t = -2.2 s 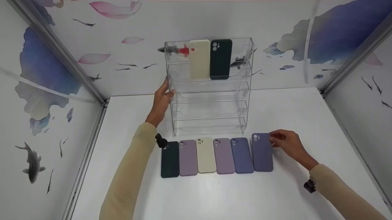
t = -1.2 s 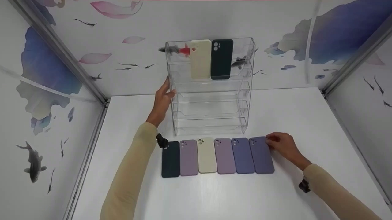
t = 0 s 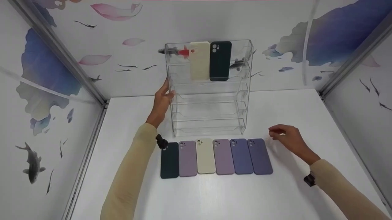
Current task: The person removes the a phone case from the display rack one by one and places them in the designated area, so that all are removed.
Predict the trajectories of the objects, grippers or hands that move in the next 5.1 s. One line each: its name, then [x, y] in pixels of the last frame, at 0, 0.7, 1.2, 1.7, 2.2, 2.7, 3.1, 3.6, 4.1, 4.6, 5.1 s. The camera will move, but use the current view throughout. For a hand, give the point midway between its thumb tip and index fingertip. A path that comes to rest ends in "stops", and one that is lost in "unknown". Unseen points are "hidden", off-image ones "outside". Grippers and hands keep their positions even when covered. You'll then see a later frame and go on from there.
dark green phone case: [221, 61] [221, 61] [221, 61] [221, 61] [221, 61] [221, 61] [221, 61] [220, 61] [220, 62] [225, 59] [230, 60]
right hand: [271, 132] [270, 107] [263, 89] [255, 74] [246, 64] [239, 56] [236, 51] [232, 50] [232, 50] [237, 47] [244, 49]

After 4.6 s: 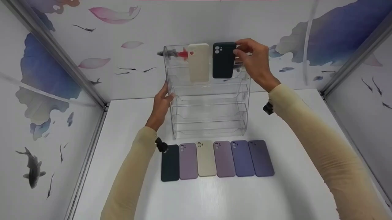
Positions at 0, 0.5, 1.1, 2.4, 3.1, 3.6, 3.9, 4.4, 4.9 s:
dark green phone case: [224, 61] [230, 62] [237, 68] [256, 81] [262, 91] [266, 101] [269, 105] [272, 112] [274, 119]
right hand: [236, 49] [244, 50] [251, 58] [273, 72] [279, 82] [282, 92] [284, 96] [287, 105] [289, 111]

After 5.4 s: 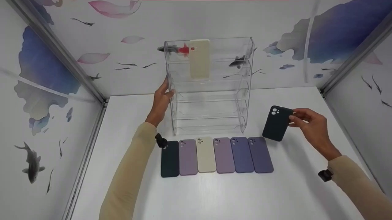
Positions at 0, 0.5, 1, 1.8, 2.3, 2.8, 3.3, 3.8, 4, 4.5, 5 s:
dark green phone case: [277, 123] [279, 130] [283, 135] [283, 144] [281, 149] [280, 153] stops
right hand: [292, 116] [294, 123] [297, 127] [295, 133] [292, 135] [289, 138] [287, 139] [286, 140] [286, 141] [285, 141] [285, 138]

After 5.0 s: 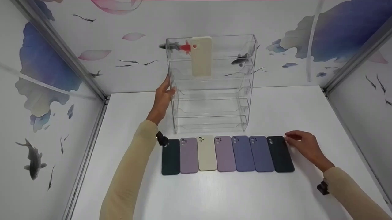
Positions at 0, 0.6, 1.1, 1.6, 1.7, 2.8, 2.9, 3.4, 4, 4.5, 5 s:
right hand: [287, 137] [281, 130] [281, 122] [277, 107] [274, 102] [247, 76] [244, 76] [237, 70] [228, 61] [220, 54] [216, 51]

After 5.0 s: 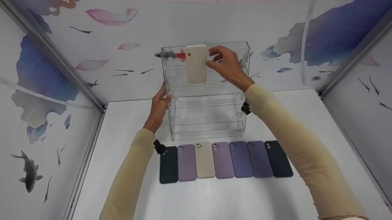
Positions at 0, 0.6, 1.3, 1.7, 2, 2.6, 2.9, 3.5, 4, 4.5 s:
cream phone case: [196, 64] [196, 64] [199, 63] [210, 62] [217, 66] [229, 77] [238, 79] [254, 90] [262, 101] [265, 111]
right hand: [211, 59] [207, 59] [209, 58] [221, 58] [229, 62] [242, 73] [250, 75] [265, 86] [274, 96] [275, 106]

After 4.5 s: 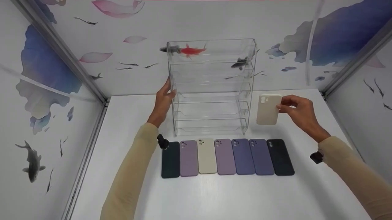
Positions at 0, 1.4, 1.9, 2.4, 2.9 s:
cream phone case: [268, 109] [265, 123] stops
right hand: [279, 105] [274, 115] [274, 114] [271, 116] [271, 117]

